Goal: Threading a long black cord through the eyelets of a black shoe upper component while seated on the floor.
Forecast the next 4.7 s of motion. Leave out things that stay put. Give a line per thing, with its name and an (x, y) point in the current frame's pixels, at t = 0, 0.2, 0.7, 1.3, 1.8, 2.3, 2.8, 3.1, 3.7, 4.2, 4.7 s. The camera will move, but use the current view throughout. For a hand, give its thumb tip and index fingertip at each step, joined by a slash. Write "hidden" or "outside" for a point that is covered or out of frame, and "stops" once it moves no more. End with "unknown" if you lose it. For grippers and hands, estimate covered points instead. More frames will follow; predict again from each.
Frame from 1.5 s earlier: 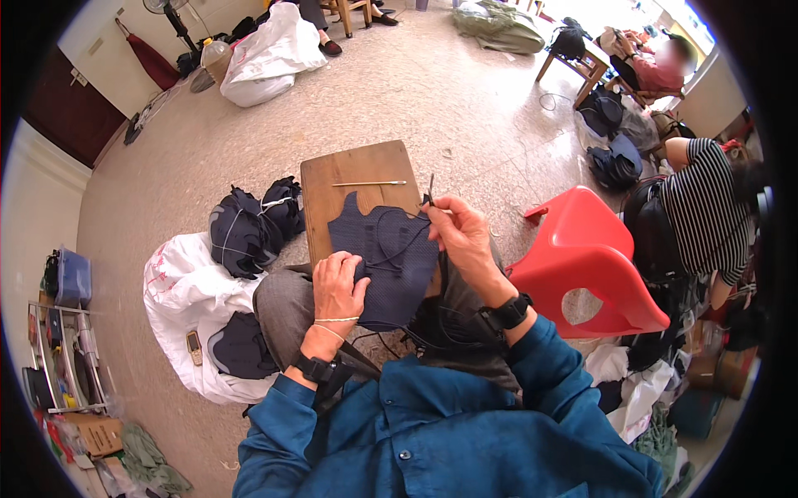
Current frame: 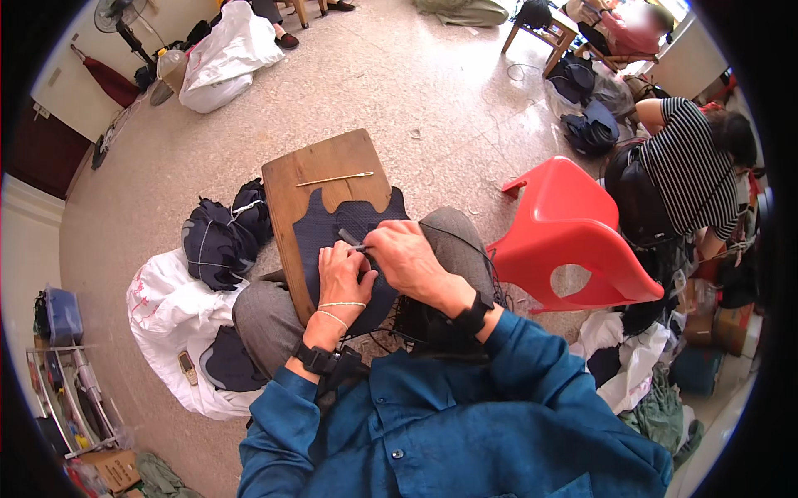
long black cord: (357, 245) (353, 243) (353, 242) (355, 247) (362, 233) (394, 210) (370, 204) (359, 198) (351, 215) (328, 200) (316, 205)
left hand: (371, 273)/(365, 269) (371, 277)/(363, 273) (352, 287)/(341, 281) (348, 285)/(342, 265) (369, 283)/(311, 247) unknown
right hand: (376, 254)/(376, 245) (375, 257)/(374, 248) (373, 248)/(372, 243) (372, 252)/(370, 246) (372, 183)/(363, 191) (445, 142)/(442, 143) (393, 144)/(386, 149) (375, 157)/(361, 158) (335, 266)/(336, 257) (333, 271)/(336, 259) (342, 257)/(340, 250)

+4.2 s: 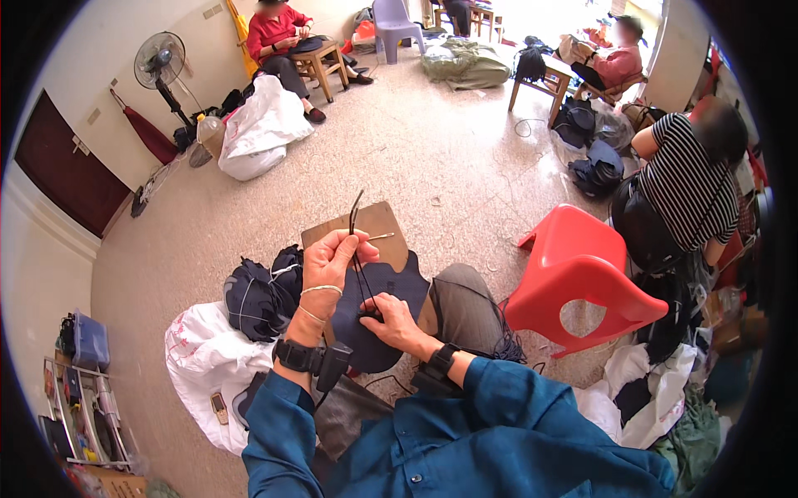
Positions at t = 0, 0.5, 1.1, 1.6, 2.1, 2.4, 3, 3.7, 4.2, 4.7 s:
long black cord: (357, 259) (347, 263) (343, 266) (348, 267) (373, 294) (366, 291) (367, 290) (374, 300) (369, 299) (369, 295)
left hand: (355, 235)/(367, 237) (336, 232)/(344, 227) (327, 231)/(334, 223) (333, 232)/(339, 222) (352, 305)/(345, 285) (364, 325)/(358, 307) (365, 326)/(364, 308) (367, 326)/(361, 309) (386, 345)/(382, 327) (380, 340)/(369, 316)
right hand: (362, 320)/(365, 310) (370, 308)/(368, 302) (370, 307)/(368, 305) (376, 302)/(375, 300) (382, 320)/(378, 317) (368, 315)/(369, 312) (371, 317)/(374, 315) (392, 314)/(394, 312) (387, 310)/(392, 306) (385, 307)/(388, 303)

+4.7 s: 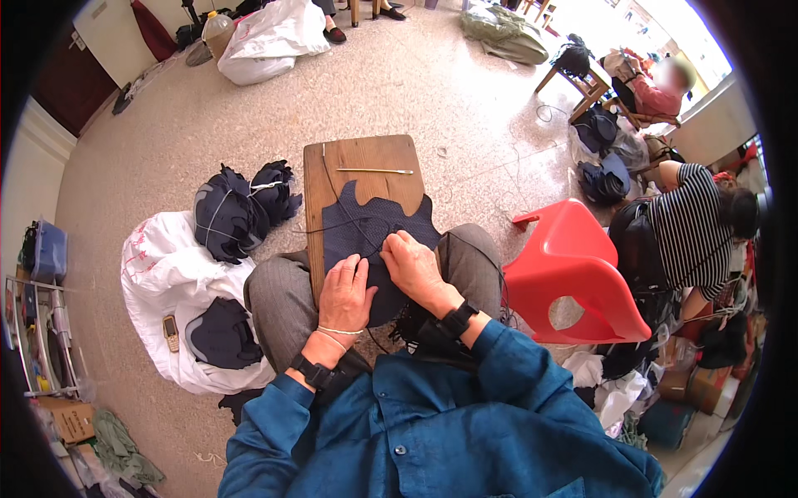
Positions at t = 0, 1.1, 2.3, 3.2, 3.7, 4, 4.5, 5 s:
dark navy shoe upper: (377, 247) (376, 257) (375, 255) (372, 254) (373, 255) (373, 256) (376, 255) (374, 264)
long black cord: (369, 234) (362, 229) (370, 220) (368, 219) (382, 222) (367, 220) (370, 221) (383, 234)
left hand: (371, 288)/(366, 259) (374, 247)/(362, 252) (388, 184)/(386, 181) (379, 181)/(378, 179) (372, 174)/(375, 170) (373, 169)/(373, 164) (375, 177)/(380, 170) (396, 206)/(400, 196)

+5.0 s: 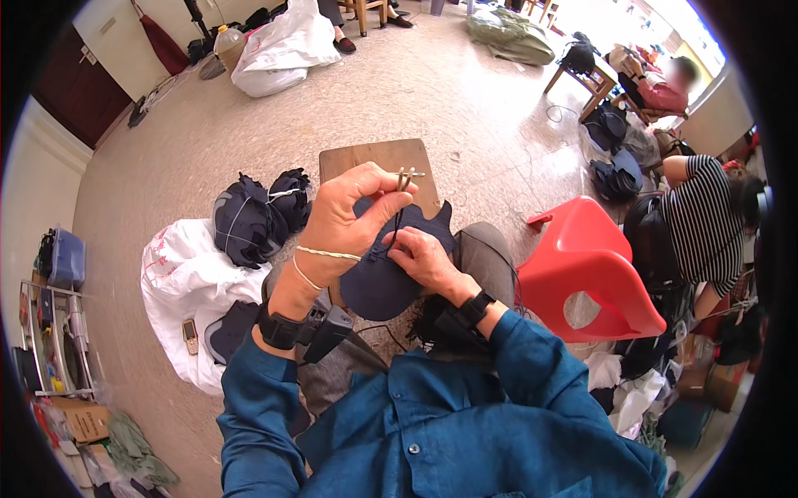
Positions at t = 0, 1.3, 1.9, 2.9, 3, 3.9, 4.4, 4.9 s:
long black cord: (395, 230) (408, 257) (391, 247) (384, 248) (385, 248) (401, 262) stops
left hand: (405, 199)/(408, 190) (361, 242)/(361, 238) (362, 242)/(364, 239) (370, 244)/(367, 245) (371, 244)/(368, 245) (387, 249)/(387, 246) (397, 258)/(396, 254) (395, 253)/(395, 250)
right hand: (393, 250)/(391, 246) (456, 237)/(448, 243) (406, 244)/(405, 241) (396, 246)/(390, 241) (396, 246)/(389, 241) (427, 263)/(427, 261) (411, 255)/(414, 258) (414, 254)/(414, 249)

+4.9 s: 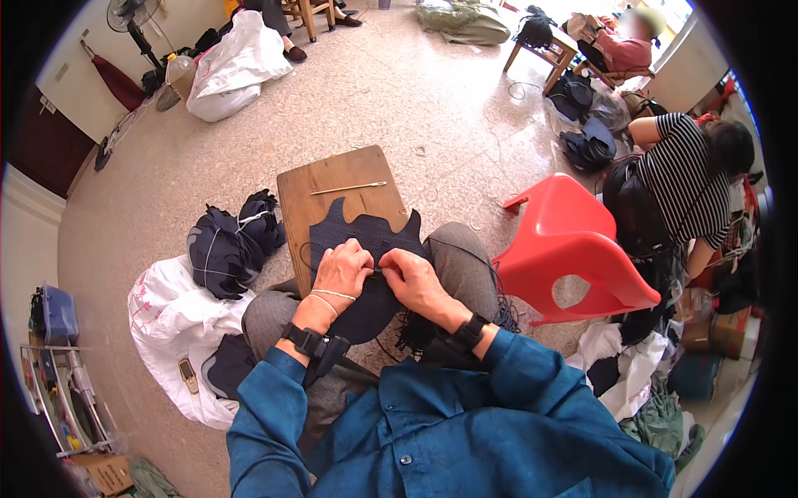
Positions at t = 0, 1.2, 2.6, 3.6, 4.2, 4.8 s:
long black cord: (374, 271) (340, 264) (349, 265) (351, 267) (346, 270) (356, 270)
left hand: (368, 270)/(367, 266) (302, 262)/(304, 258) (332, 260)/(334, 252) (343, 266)/(340, 265) (335, 270)/(331, 266) (347, 270)/(343, 266)
right hand: (387, 268)/(386, 263) (398, 257)/(390, 255) (365, 262)/(365, 261) (362, 270)/(364, 260) (356, 267)/(360, 262) (370, 264)/(367, 260)

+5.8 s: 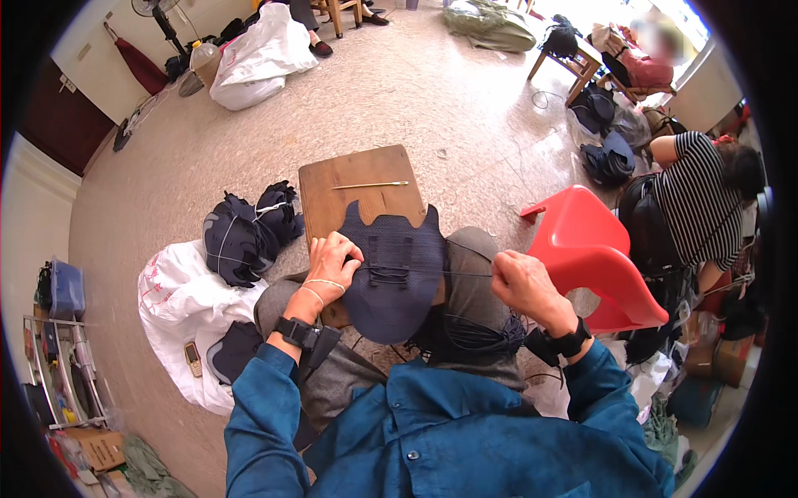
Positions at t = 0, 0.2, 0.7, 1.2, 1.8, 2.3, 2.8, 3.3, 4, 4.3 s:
long black cord: (418, 271) (405, 272) (416, 268) (404, 275) (398, 265) (398, 261) (398, 257) (389, 260) (377, 259) (372, 258)
left hand: (358, 264)/(357, 261) (362, 267)/(357, 263) (364, 275)/(357, 270) (368, 268)/(362, 264) (397, 266)/(394, 258) (394, 263)/(392, 254) (386, 260)/(389, 256) (373, 248)/(371, 247) (355, 244)/(356, 242) (366, 247)/(366, 247)
right hand: (498, 274)/(502, 272) (480, 281)/(482, 278) (459, 263)/(447, 260) (440, 272)/(436, 261) (416, 267)/(415, 263) (410, 254)/(406, 251) (420, 253)/(412, 248) (418, 254)/(412, 249) (396, 245)/(388, 233) (374, 257)/(368, 248)

